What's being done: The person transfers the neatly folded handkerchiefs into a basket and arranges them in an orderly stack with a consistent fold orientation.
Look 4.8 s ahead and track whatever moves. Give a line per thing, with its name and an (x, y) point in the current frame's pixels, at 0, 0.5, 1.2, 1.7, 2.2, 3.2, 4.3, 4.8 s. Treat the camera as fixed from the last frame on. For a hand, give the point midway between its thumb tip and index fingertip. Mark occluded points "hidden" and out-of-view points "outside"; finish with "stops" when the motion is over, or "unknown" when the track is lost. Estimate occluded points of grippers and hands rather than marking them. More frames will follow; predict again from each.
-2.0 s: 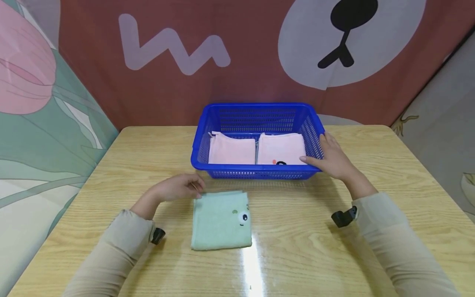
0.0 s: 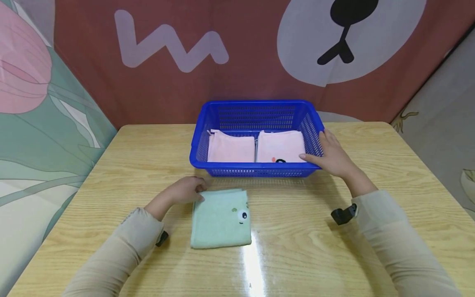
folded green handkerchief with cartoon face: (221, 219) (221, 219) (221, 219) (222, 219) (222, 217) (226, 213) (230, 195) (230, 183)
left hand: (207, 195) (206, 197) (207, 199) (208, 196) (209, 192) (212, 187) (210, 173) (207, 161)

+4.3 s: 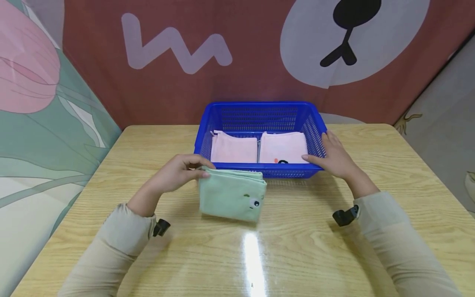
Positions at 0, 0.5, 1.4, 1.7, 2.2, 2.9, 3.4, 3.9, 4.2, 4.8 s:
folded green handkerchief with cartoon face: (232, 195) (233, 183) (235, 154) (234, 148) (234, 134) (232, 128) (233, 134) (236, 142) stops
left hand: (213, 173) (210, 161) (208, 135) (208, 127) (207, 113) (208, 108) (213, 115) (218, 122) (219, 125) (222, 126)

